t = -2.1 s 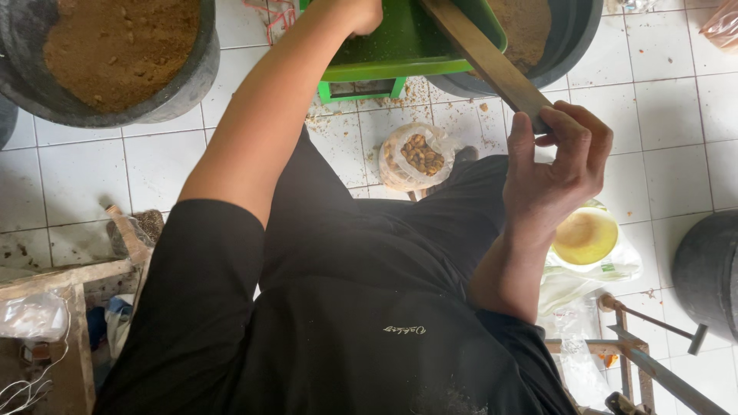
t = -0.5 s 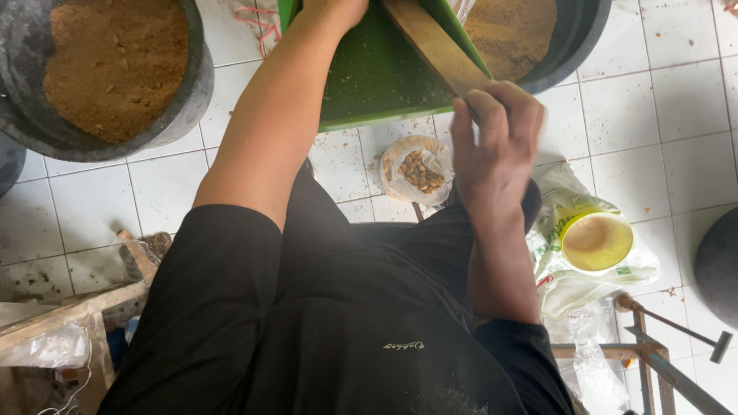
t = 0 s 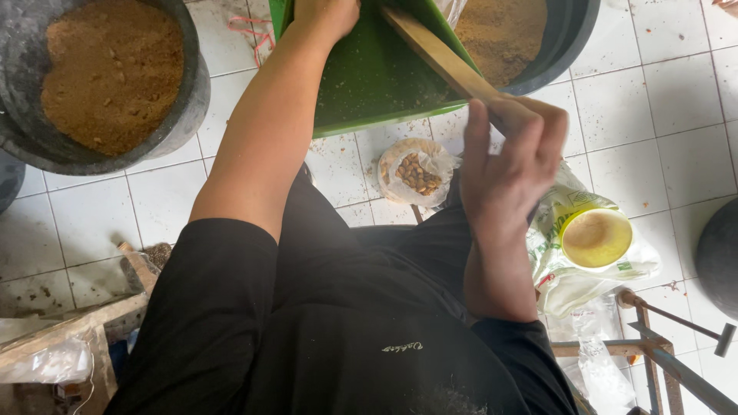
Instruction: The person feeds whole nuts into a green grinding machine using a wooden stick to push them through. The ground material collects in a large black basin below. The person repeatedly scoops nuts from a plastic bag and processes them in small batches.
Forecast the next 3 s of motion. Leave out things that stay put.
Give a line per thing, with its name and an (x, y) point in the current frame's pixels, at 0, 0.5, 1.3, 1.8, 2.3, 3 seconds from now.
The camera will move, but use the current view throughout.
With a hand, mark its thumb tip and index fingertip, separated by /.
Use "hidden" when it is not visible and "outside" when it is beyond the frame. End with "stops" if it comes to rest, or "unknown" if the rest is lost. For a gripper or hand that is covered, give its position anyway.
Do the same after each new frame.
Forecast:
flat wooden stick: (452, 67) (432, 31) (407, 70) (389, 47) (411, 90) (456, 97)
right hand: (464, 93)/(483, 98) (467, 62)/(485, 73) (441, 132)/(450, 123) (417, 114)/(422, 98) (444, 151)/(456, 146) (507, 146)/(524, 149)

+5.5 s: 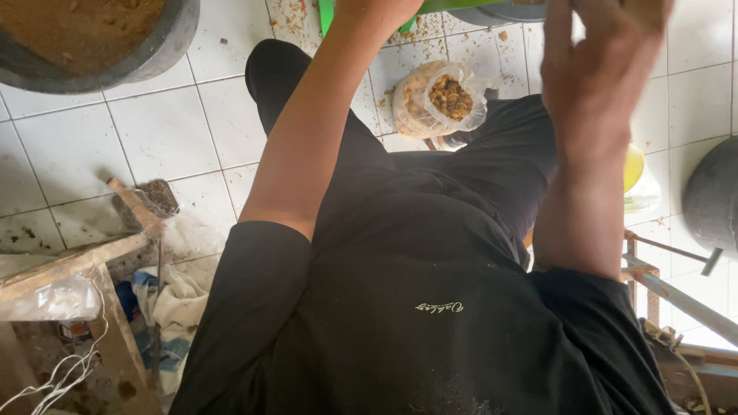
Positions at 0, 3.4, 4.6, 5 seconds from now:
right hand: (580, 16)/(574, 0) (588, 55)/(606, 34) unknown

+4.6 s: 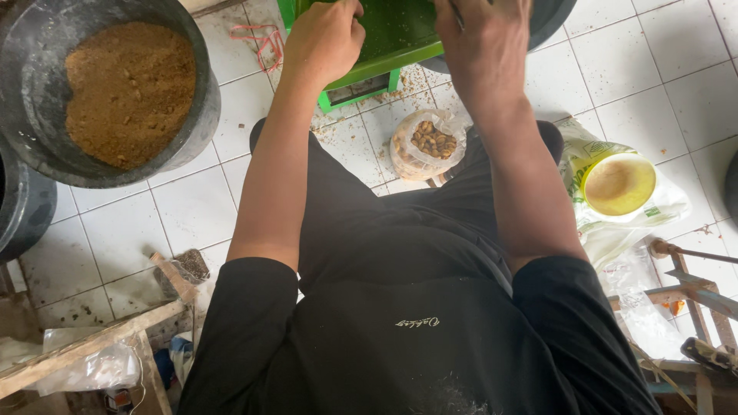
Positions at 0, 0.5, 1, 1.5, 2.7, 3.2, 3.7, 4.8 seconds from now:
flat wooden stick: hidden outside (455, 24) (449, 32) (538, 33) (516, 30) (446, 7) (427, 25)
left hand: (353, 23)/(355, 12) (352, 22)/(354, 10) outside outside unknown

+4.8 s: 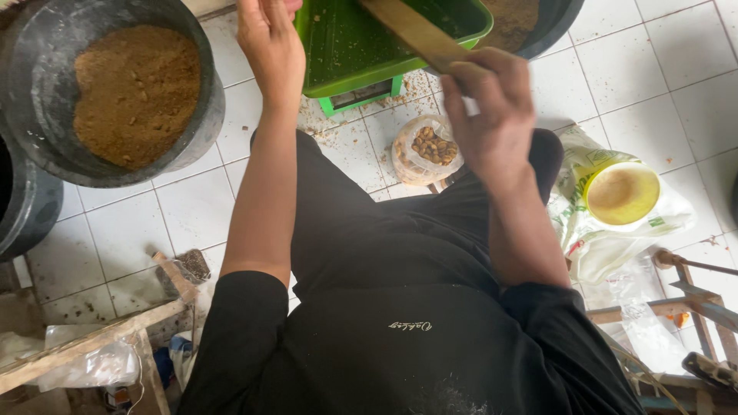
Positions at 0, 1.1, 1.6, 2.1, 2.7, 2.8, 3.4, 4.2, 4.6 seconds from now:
flat wooden stick: (417, 35) (435, 18) (532, 14) (564, 17) (538, 21) (533, 24) (523, 26) (505, 33) (502, 35)
left hand: outside (326, 22)/(325, 14) (317, 13)/(318, 2) outside/(328, 12) outside outside (411, 26)/outside (419, 58)/(420, 27) (379, 51)/(330, 27)
right hand: (447, 77)/(458, 69) (469, 56)/(477, 50) (579, 38)/(578, 44) (666, 57)/(640, 62) (598, 85)/(581, 84) (596, 84)/(578, 85) (590, 83)/(572, 86) (584, 82)/(567, 87) (579, 81)/(564, 88)

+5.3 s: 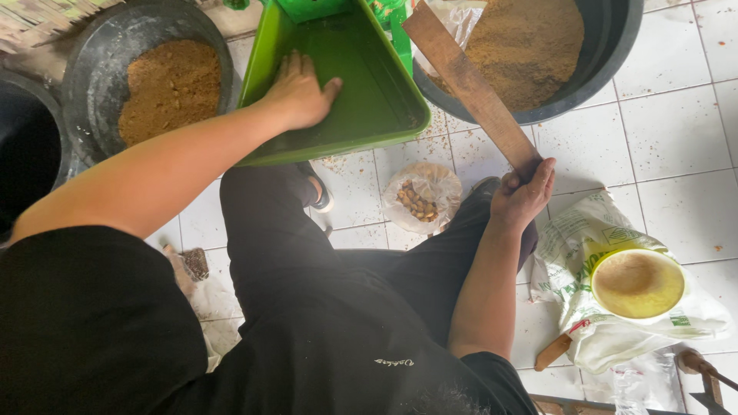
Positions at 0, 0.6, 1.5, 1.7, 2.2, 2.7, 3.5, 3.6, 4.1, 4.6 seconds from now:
flat wooden stick: (474, 92) (473, 92) (518, 101) (532, 105) (555, 95) (506, 59) (541, 68) (545, 69) (567, 75) (506, 78)
left hand: (336, 78)/(307, 52) (337, 18)/(322, 29) (323, 66)/(318, 61) (312, 76)/(307, 74) (334, 138)/(322, 86) (349, 171)/(324, 110) (231, 243)/(236, 215) (249, 235)/(250, 203) (389, 160)/(353, 108) (402, 151)/(369, 97)
right hand: (558, 158)/(542, 161) (558, 159)/(541, 161) (571, 163)/(554, 160) (573, 163)/(559, 162) (597, 113)/(586, 118) (561, 66)/(551, 76) (449, 32)/(450, 41) (478, 41)/(478, 49) (610, 81)/(606, 89) (538, 71)/(544, 76)

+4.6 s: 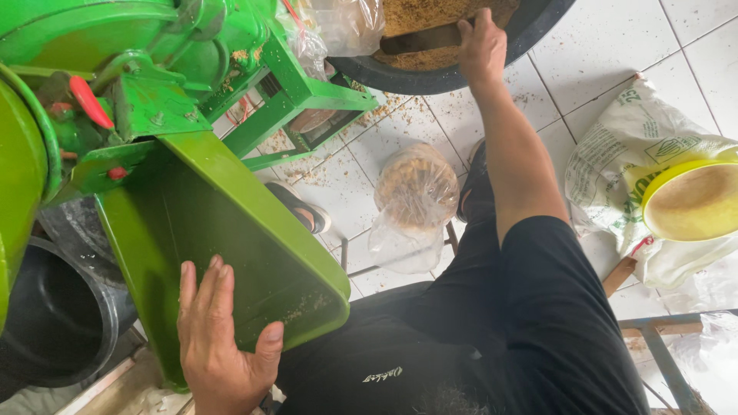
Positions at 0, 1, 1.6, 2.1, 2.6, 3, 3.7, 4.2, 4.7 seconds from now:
flat wooden stick: (432, 38) hidden (192, 337) (190, 208) (174, 204) (161, 201) stops
left hand: (280, 321)/(222, 270) (259, 284)/(204, 248) (220, 261)/(182, 235) (234, 259)/(203, 222) (224, 265)/(196, 233) (210, 292)/(193, 260) (212, 311)/(190, 283) (216, 303)/(196, 277) (230, 268)/(211, 237)
right hand: (467, 14)/(478, 17) (494, 65)/(489, 66) (419, 378)/(444, 335) (298, 193)/(301, 158) (426, 233)/(420, 222) (392, 185)/(398, 176) (398, 189)/(407, 179) (396, 191)/(407, 181) (403, 189)/(417, 182)

